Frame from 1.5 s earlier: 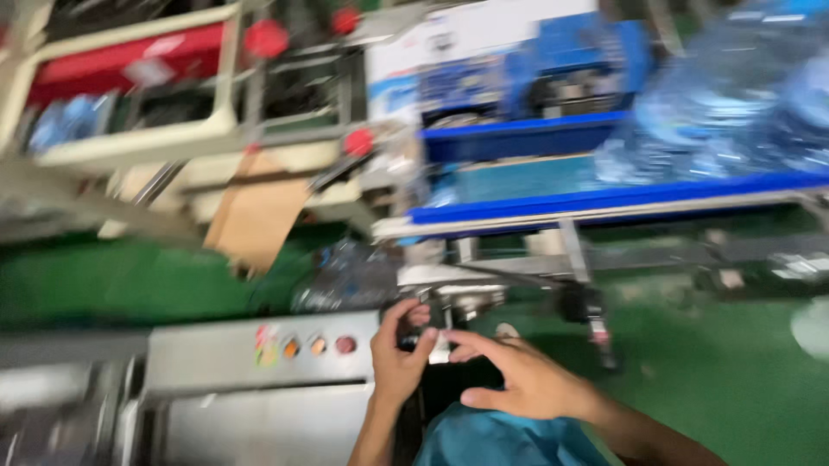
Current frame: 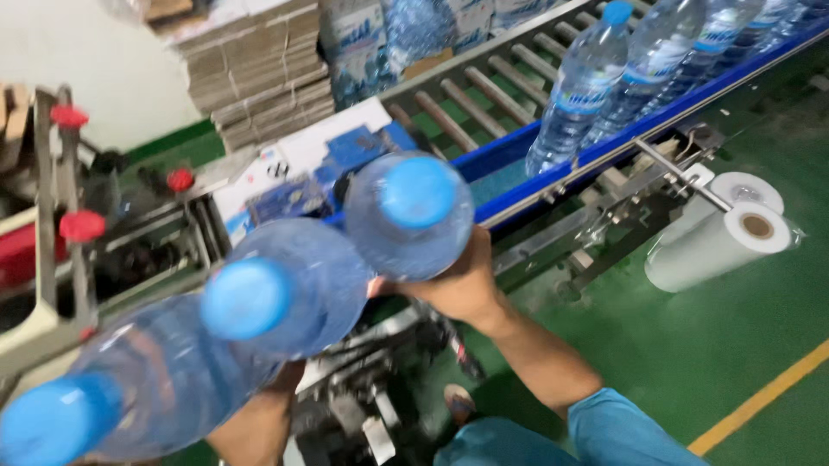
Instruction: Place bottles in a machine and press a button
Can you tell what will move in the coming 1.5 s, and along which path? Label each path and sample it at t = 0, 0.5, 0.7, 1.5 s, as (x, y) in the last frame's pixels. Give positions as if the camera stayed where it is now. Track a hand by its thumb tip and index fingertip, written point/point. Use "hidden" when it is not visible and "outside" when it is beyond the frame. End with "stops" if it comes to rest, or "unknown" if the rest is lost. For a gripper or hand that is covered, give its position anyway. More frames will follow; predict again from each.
bunch of three blue-capped water bottles: (288, 295) outside outside outside
left hand: (309, 343)/(224, 294) outside outside outside
right hand: (378, 293)/(405, 249) outside outside outside

